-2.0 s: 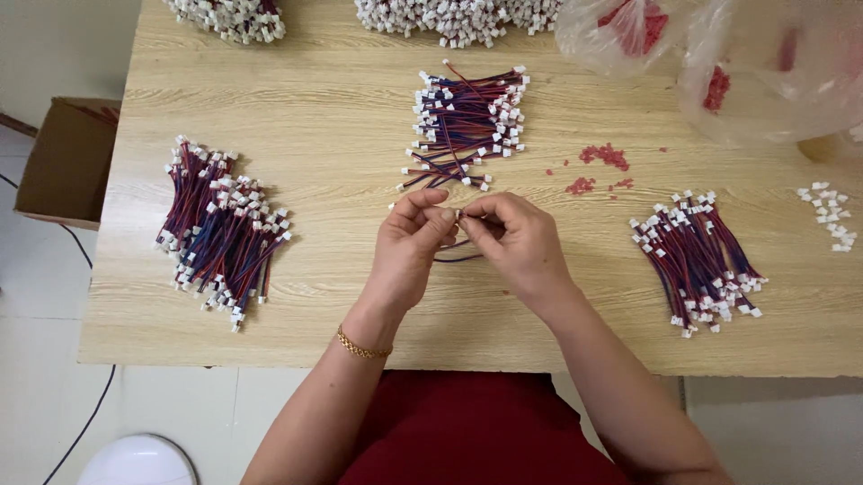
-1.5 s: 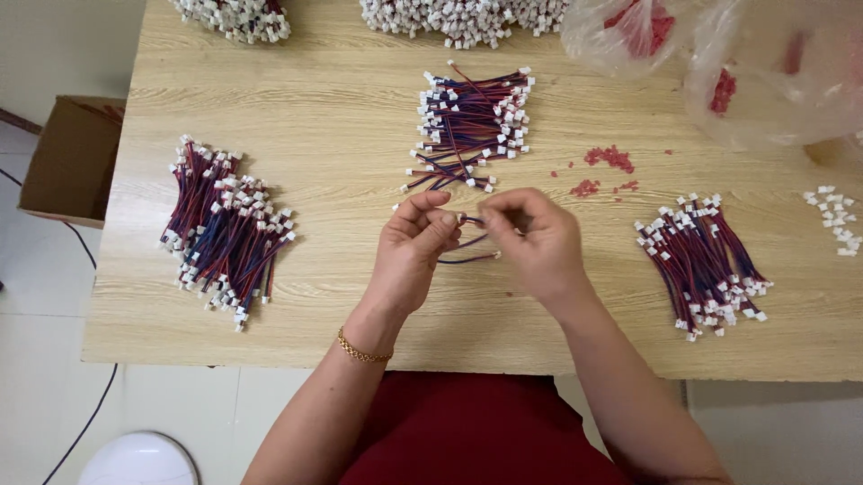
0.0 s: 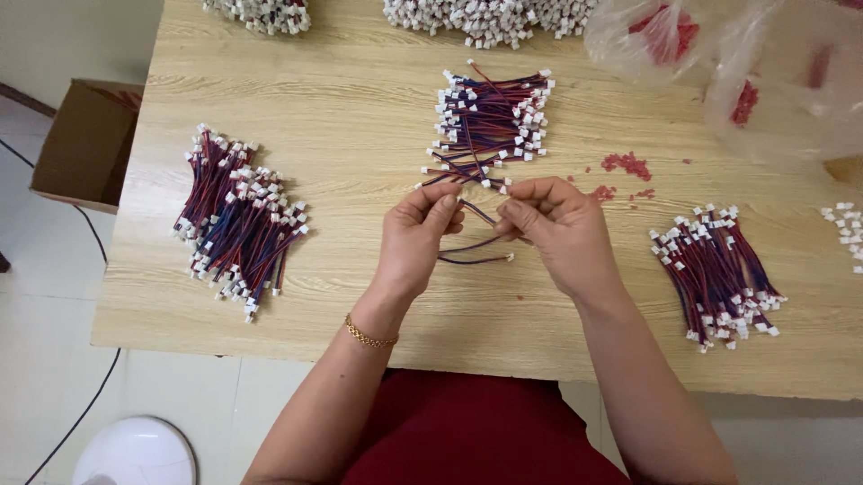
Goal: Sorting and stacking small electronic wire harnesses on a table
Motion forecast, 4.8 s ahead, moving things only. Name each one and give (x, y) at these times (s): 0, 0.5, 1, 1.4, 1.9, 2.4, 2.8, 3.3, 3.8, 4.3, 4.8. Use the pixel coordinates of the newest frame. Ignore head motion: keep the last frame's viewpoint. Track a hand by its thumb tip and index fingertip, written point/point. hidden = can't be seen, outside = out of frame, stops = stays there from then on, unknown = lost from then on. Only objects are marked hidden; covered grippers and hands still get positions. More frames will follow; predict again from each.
red and blue wire harness with white connectors: (480, 213) (475, 215) (479, 215) (474, 221) (464, 232) (469, 246) (470, 254) (481, 249) stops
left hand: (451, 199)/(457, 187) (461, 209)/(459, 195) (457, 212)/(451, 195) (460, 217)/(455, 195) (453, 223)/(449, 199) (457, 245)/(456, 217) (472, 247)/(474, 226) (434, 215)/(435, 206) (433, 153)/(438, 135) (435, 173)/(431, 158) (429, 200)/(423, 193)
right hand: (507, 203)/(510, 192) (480, 218)/(484, 205) (478, 219)/(477, 204) (469, 224)/(470, 212) (461, 232)/(461, 219) (462, 250)/(463, 238) (479, 257)/(475, 243) (584, 172)/(598, 174) (587, 166)/(597, 176) (591, 165)/(596, 173) (595, 170)/(598, 174)

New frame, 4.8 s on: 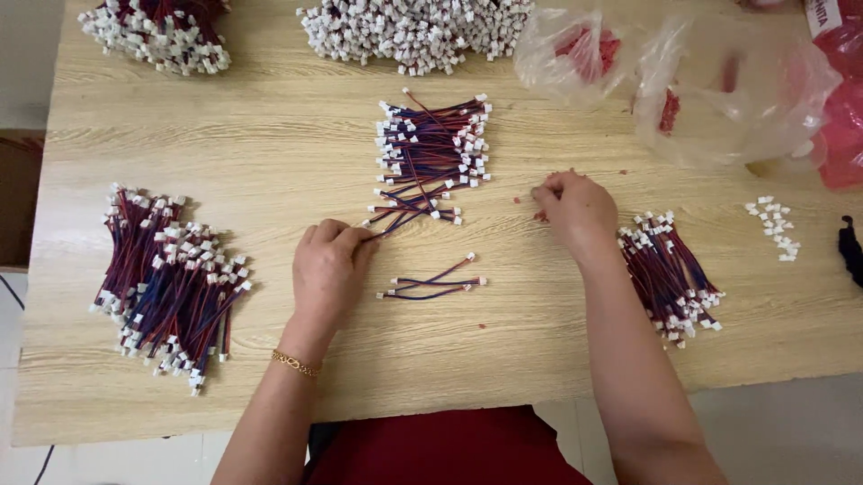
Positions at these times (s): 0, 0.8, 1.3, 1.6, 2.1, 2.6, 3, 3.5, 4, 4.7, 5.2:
red and blue wire harness with white connectors: (399, 222) (389, 243) (404, 261) (406, 272) (411, 284) (411, 294) (412, 289) (433, 293) stops
red and blue wire harness with white connectors: hidden (400, 211) (400, 211) (400, 211) (400, 211) (400, 211) (400, 211) (400, 211) (400, 208) (398, 231) (410, 258)
left hand: (376, 242)/(369, 236) (361, 251)/(363, 237) (388, 269)/(390, 256) (390, 275)/(393, 258) (393, 291)/(389, 260) (398, 293)/(391, 261) (413, 304)/(409, 277) (362, 237)/(358, 215) (374, 221)/(370, 214) (359, 240)/(365, 231) (369, 270)/(375, 256)
right hand: (537, 195)/(541, 197) (493, 224)/(495, 216) (406, 289)/(404, 277) (401, 295)/(404, 289) (397, 305)/(395, 294) (402, 305)/(405, 295) (417, 310)/(413, 299) (520, 206)/(528, 199) (522, 199)/(529, 199) (532, 211)/(528, 200) (552, 226)/(545, 215)

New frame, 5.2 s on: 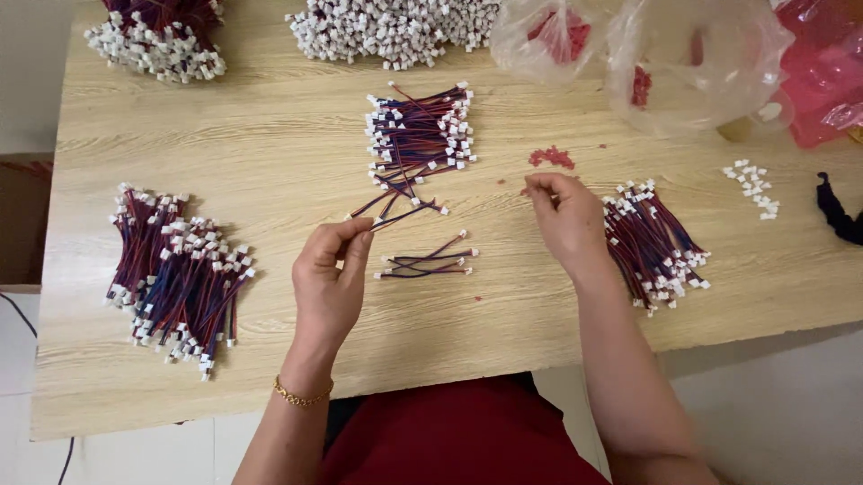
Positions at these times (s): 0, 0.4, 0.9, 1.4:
red and blue wire harness with white connectors: (401, 216) (417, 226) (430, 226) (428, 231)
left hand: (364, 233)/(369, 220) (375, 238)/(377, 224) (390, 239)/(392, 226) (388, 243)/(391, 232)
right hand: (536, 193)/(529, 182) (529, 196)/(530, 186) (523, 195)/(525, 187) (536, 168)/(533, 172)

